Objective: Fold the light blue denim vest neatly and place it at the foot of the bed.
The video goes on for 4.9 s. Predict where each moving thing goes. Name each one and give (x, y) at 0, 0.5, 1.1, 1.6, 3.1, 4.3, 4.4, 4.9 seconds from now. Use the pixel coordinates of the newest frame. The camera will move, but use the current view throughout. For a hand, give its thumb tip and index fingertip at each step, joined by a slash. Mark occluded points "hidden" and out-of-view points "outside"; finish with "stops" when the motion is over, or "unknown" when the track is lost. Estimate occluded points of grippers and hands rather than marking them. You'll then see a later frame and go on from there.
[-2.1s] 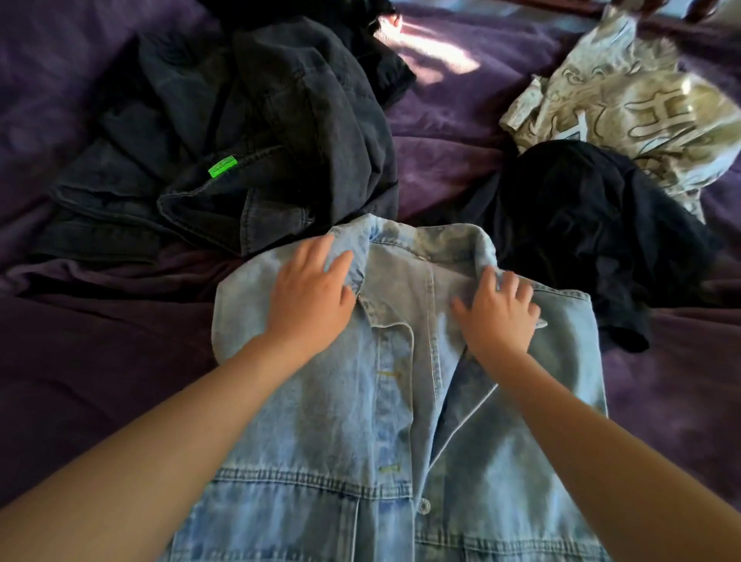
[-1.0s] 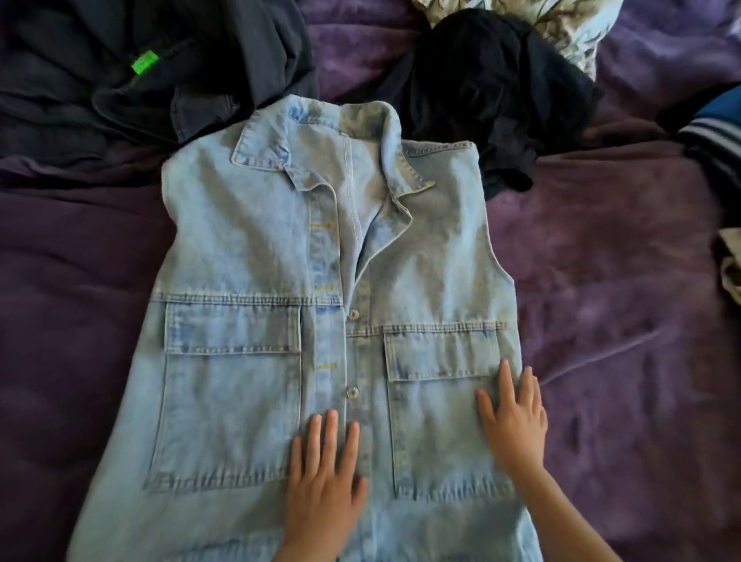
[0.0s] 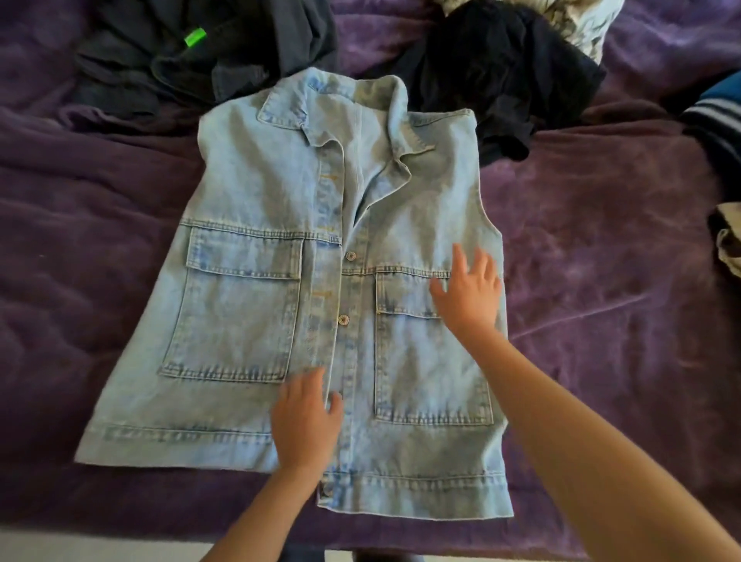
light blue denim vest: (330, 284) (332, 270) (329, 232) (331, 253) (326, 272) (297, 271) (293, 265) (285, 269)
left hand: (334, 411)/(323, 381) (317, 303)/(301, 279) (306, 232)/(289, 216) (339, 329)/(328, 308) (306, 436)/(281, 405) (172, 377)/(255, 352) (117, 397)/(217, 358) (203, 383)/(198, 375)
right hand: (435, 275)/(460, 240) (393, 183)/(396, 156) (346, 101)/(353, 94) (370, 210)/(381, 184) (386, 383)/(405, 390) (258, 339)/(275, 285) (223, 338)/(238, 291) (183, 332)/(185, 310)

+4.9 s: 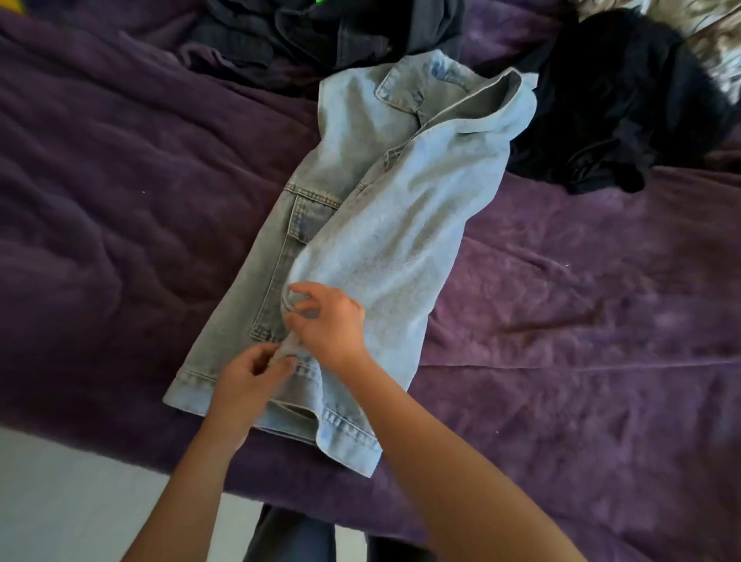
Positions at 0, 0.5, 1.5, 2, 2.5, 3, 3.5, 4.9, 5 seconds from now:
light blue denim vest: (370, 255) (353, 254) (338, 223) (340, 214) (332, 224) (334, 228) (362, 134) (404, 97) (399, 82)
left hand: (296, 357)/(296, 348) (229, 361)/(231, 356) (212, 301)/(211, 294) (225, 329)/(204, 332) (220, 370)/(214, 355) (197, 354)/(201, 351) (248, 8)/outside (325, 108)/(310, 74) (359, 116)/(350, 66)
right hand: (289, 303)/(290, 281) (381, 224)/(380, 204) (362, 95)/(365, 96) (283, 268)/(303, 232) (322, 414)/(311, 354) (369, 364)/(350, 354) (457, 216)/(453, 217) (479, 143)/(512, 136) (419, 135)/(447, 119)

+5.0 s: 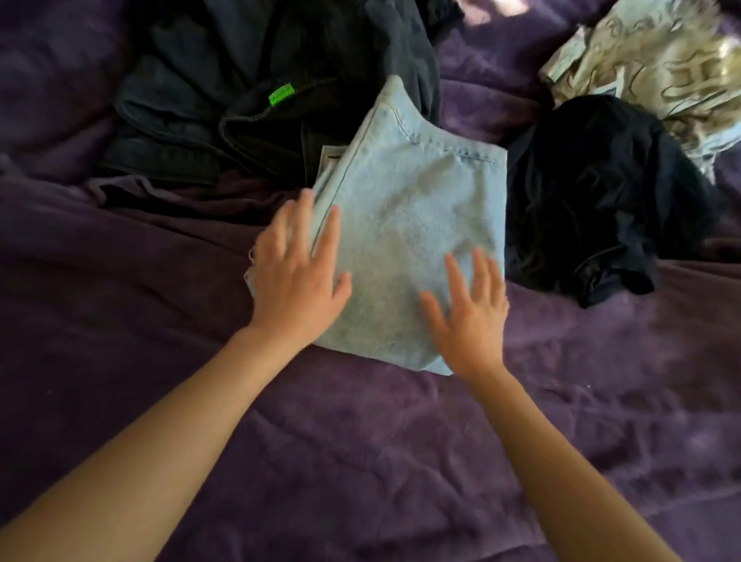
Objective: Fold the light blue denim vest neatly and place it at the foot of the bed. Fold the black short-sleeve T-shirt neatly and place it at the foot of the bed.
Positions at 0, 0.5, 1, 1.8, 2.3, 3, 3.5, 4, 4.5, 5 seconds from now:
light blue denim vest: (399, 243) (396, 241) (409, 244) outside outside outside outside stops
left hand: (345, 268)/(329, 209) (314, 370)/(351, 276) (325, 348)/(347, 315) outside outside outside outside outside outside/(736, 310) (576, 370)/(563, 317)
right hand: (422, 285)/(449, 252) (393, 372)/(404, 300) (454, 360)/(453, 319) outside outside outside outside outside outside (677, 308)/(672, 264)

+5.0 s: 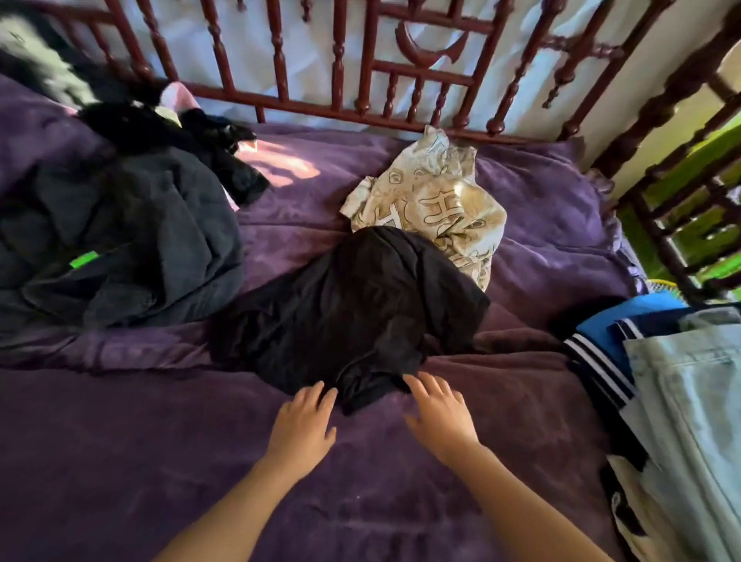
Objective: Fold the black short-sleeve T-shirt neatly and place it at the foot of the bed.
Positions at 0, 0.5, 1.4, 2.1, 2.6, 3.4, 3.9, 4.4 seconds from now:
black short-sleeve T-shirt: (359, 313) (358, 322) outside hidden outside outside outside outside
left hand: (327, 478)/(324, 422) (336, 421)/(336, 404) unknown
right hand: (403, 406)/(402, 364) (414, 403)/(403, 391) unknown

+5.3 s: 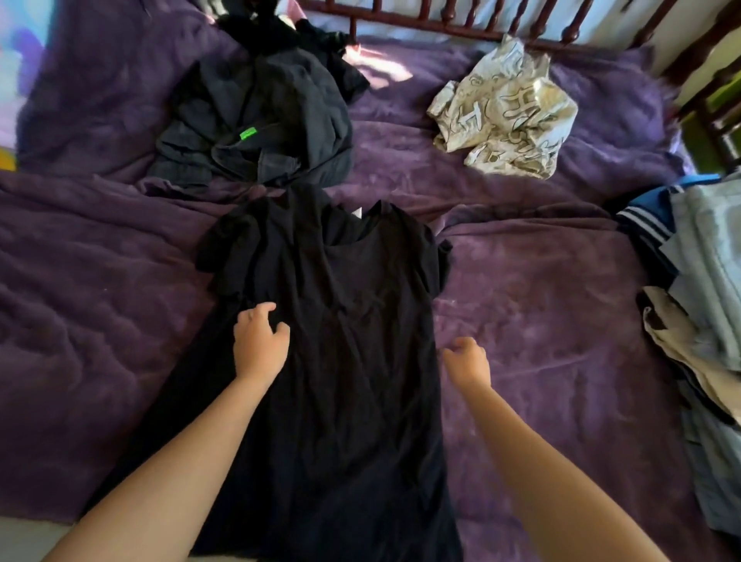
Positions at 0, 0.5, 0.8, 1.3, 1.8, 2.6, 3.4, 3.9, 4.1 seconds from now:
black short-sleeve T-shirt: (330, 382) (330, 309) (332, 274) (366, 298) (380, 311) (341, 348) (329, 346) (342, 356) (335, 332)
left hand: (279, 322)/(270, 304) (357, 258)/(355, 245) (400, 266)/(397, 247) (398, 268)/(396, 242) (424, 259)/(423, 234) (225, 237)/(209, 240) (192, 244)/(163, 242) (158, 267)/(157, 271) (198, 271)/(166, 270)
right hand: (449, 353)/(456, 345) (437, 259)/(460, 244) (465, 253)/(471, 234) (527, 280)/(556, 278) (554, 310)/(561, 316) (335, 266)/(345, 242) (296, 255)/(302, 235) (471, 329)/(491, 321) (503, 330)/(535, 341)

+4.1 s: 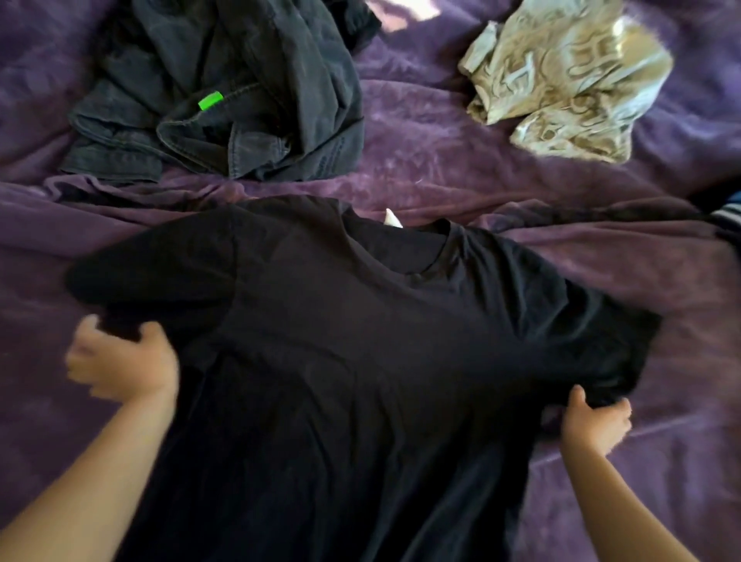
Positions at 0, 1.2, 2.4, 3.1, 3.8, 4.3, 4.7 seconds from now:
black short-sleeve T-shirt: (353, 400) (345, 427) (306, 426) (349, 427) (376, 358) (360, 379) (344, 482)
left hand: (146, 326)/(97, 326) (325, 353)/(328, 341) (145, 312)/(141, 321) (306, 409)/(304, 357) (329, 199)/(310, 193) (285, 214)/(300, 199) (219, 466)/(252, 473)
right hand: (580, 388)/(622, 402) (447, 432)/(433, 426) (305, 430)/(339, 359) (400, 402)/(420, 364) (469, 233)/(490, 210) (526, 267)/(517, 255) (493, 490)/(475, 460)

